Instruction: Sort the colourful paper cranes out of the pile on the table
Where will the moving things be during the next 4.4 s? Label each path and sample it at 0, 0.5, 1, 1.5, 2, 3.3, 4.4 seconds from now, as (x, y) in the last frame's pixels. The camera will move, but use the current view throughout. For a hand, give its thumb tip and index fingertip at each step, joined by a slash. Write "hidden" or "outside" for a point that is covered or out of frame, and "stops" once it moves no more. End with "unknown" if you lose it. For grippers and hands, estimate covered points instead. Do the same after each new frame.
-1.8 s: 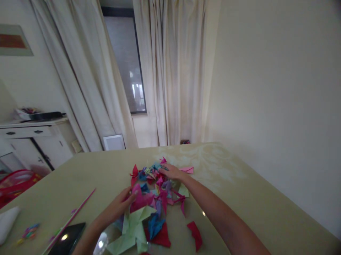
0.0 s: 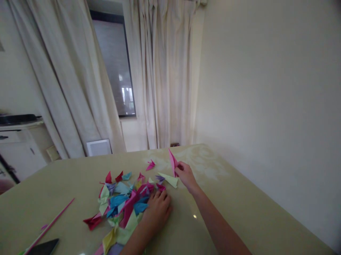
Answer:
pink paper plane: (173, 162) (154, 166) (160, 176) (173, 156) (175, 162) (171, 170) (158, 181)
light green paper plane: (170, 180) (170, 180) (170, 180) (170, 180) (170, 180) (181, 193) (165, 190)
left hand: (171, 206)/(171, 201) (145, 166)/(149, 161) (153, 171)/(154, 172) (161, 190)/(166, 189) (178, 203)/(180, 188) (177, 197)/(180, 193) (152, 182)/(156, 182)
right hand: (172, 166)/(171, 168) (162, 175)/(160, 173) (165, 172)/(162, 174) (183, 157)/(179, 157) (181, 160)/(179, 162) (183, 167)/(178, 167) (173, 180)/(168, 184)

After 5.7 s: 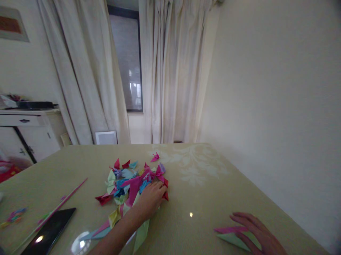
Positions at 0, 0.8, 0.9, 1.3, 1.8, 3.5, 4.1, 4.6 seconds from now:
red paper boat: hidden (169, 187) (169, 187) (169, 188) (207, 180) hidden hidden hidden
light green paper pinwheel: (140, 228) (140, 228) (140, 228) (140, 228) (146, 206) (178, 156) stops
pink paper pinwheel: (134, 187) (134, 187) (134, 187) (134, 187) (134, 187) (132, 187) (176, 172) (188, 155)
left hand: (160, 198)/(166, 194) (144, 223)/(149, 205) (144, 221)/(150, 203) (140, 220)/(144, 201) (140, 218)/(143, 205) (126, 184)/(126, 183) (157, 172)/(159, 170) (146, 190)/(151, 185)
right hand: (237, 231)/(229, 218) (215, 206)/(212, 208) (218, 207)/(210, 201) (177, 186)/(170, 185) (213, 181)/(210, 184) (180, 150)/(181, 148) (177, 164)/(178, 166) (190, 153)/(191, 154)

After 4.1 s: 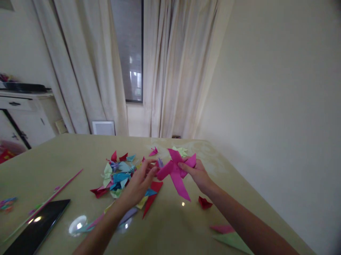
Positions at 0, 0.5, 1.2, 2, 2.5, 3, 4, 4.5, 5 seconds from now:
pink paper pinwheel: (176, 170) (188, 152) (180, 148) stops
blue paper crane: (143, 186) (143, 186) (160, 170) (187, 166) (190, 170) stops
yellow paper boat: (142, 203) (142, 203) (142, 203) (149, 196) (154, 192) (178, 188) (237, 208) stops
red paper plane: (152, 196) (152, 196) (152, 196) (152, 196) (152, 196) (156, 204) (163, 218) (210, 231) (241, 231)
yellow paper boat: (110, 210) (110, 210) (110, 210) (110, 210) (110, 210) (110, 210) (110, 210) (110, 210) (120, 205)
left hand: (156, 170)/(158, 167) (144, 185)/(149, 180) (159, 175)/(164, 163) (141, 201)/(145, 202) (157, 188)/(156, 192) (177, 187)/(176, 185) (151, 227)/(161, 212) (147, 234)/(154, 215) (123, 206)/(125, 206)
right hand: (178, 162)/(178, 164) (190, 150)/(191, 151) (161, 174)/(160, 173) (191, 166)/(186, 167) (188, 162)/(186, 160) (175, 192)/(176, 192) (238, 213)/(233, 208) (221, 232)/(219, 233) (254, 232)/(256, 225)

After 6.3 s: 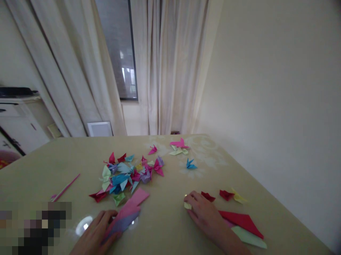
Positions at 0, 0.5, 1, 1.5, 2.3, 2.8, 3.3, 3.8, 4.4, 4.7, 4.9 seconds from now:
yellow paper boat: (188, 205) (213, 181) (206, 187) stops
bunch of purple, pink and blue paper planes: (126, 215) (123, 217) (130, 215) (149, 199) (177, 178) (174, 177) (179, 174) (174, 168) (230, 215) (231, 225) (234, 224)
magenta paper crane: (158, 169) (158, 169) (158, 169) (158, 169) hidden hidden hidden hidden (157, 170) (159, 177) (162, 173)
left hand: (116, 227)/(118, 218) (106, 241)/(111, 225) (111, 238)/(118, 225) (140, 212)/(144, 198) (178, 186)/(176, 174) (173, 184)/(170, 182) (170, 178)/(171, 187) (163, 171)/(167, 170) (155, 180)/(162, 175) (157, 180)/(161, 181) (160, 177)/(161, 171)
right hand: (192, 210)/(184, 204) (219, 185)/(210, 177) (145, 204)/(148, 192) (149, 189)/(151, 181) (176, 173)/(174, 155) (175, 172)/(177, 172) (183, 169)/(185, 169) (183, 173)/(182, 171) (237, 208)/(241, 218) (237, 221)/(235, 225) (234, 213)/(228, 207)

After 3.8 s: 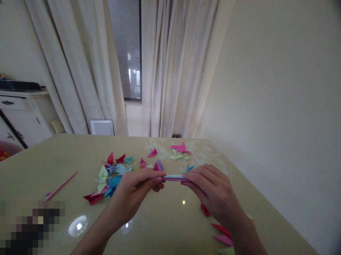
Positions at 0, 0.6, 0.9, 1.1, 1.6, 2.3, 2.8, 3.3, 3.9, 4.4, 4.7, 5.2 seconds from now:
bunch of purple, pink and blue paper planes: (175, 178) (234, 236) (235, 249) (238, 249) (255, 247) stops
magenta paper crane: hidden (156, 174) (157, 182) (161, 179) (183, 201) (209, 169) (201, 170) stops
magenta paper crane: hidden hidden hidden hidden (143, 180) (147, 176) (154, 175) (175, 167) (211, 172) (213, 175) stops
purple paper crane: (143, 180) (143, 180) (143, 180) (143, 180) (143, 180) (147, 182) (149, 184) (154, 183) (155, 189) (172, 195) (189, 171) (206, 166)
magenta paper boat: hidden hidden hidden hidden hidden hidden hidden hidden hidden (137, 183) (140, 184) (145, 185)
left hand: (162, 178)/(167, 178) (153, 185)/(161, 180) (155, 186)/(159, 187) (158, 183)/(160, 177) (187, 206)/(184, 202) (144, 183)/(148, 173) (151, 182)/(155, 172) (158, 185)/(159, 177) (157, 182)/(156, 185) (172, 187)/(174, 190) (145, 177)/(149, 171) (142, 182)/(146, 182)
right hand: (184, 183)/(183, 181) (242, 227)/(245, 238) (240, 241)/(237, 244) (237, 231)/(230, 223) (187, 203)/(185, 199) (209, 169)/(208, 168) (178, 173)/(176, 163) (177, 166)/(174, 163) (216, 169)/(215, 166) (172, 194)/(171, 190) (191, 170)/(190, 171) (212, 162)/(211, 162)

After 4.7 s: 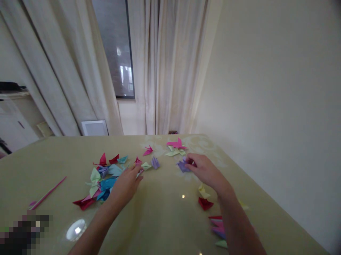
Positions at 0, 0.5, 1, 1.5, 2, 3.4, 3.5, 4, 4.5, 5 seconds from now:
purple paper crane: (184, 166) (201, 160) stops
magenta paper boat: (134, 183) (140, 184) (161, 183) (191, 169) (192, 181) (197, 217) stops
purple paper crane: (155, 163) (155, 163) (155, 163) (155, 163) (160, 170) (174, 166) stops
light green paper boat: (146, 166) (146, 166) (146, 166) (146, 166) hidden (160, 164) (163, 165) (169, 165) (180, 183) (170, 195)
yellow paper crane: (132, 170) (132, 170) (132, 170) (132, 170) (132, 170) (132, 170) (132, 170) (132, 170) (142, 171) (153, 172)
left hand: (140, 175)/(144, 169) (138, 181)/(142, 180) (161, 180)/(159, 180) (155, 189)/(160, 182) (158, 168)/(160, 165) (161, 162)/(164, 160) (163, 163)/(167, 159) (171, 169)/(175, 159) (133, 172)/(135, 171) (150, 171)/(152, 172)
right hand: (187, 165)/(186, 166) (208, 155)/(207, 155) (162, 181)/(161, 184) (197, 167)/(194, 168) (197, 174)/(193, 175) (172, 164)/(171, 162) (170, 165)/(169, 164) (174, 166)/(172, 168) (185, 181)/(182, 185) (168, 172)/(166, 166)

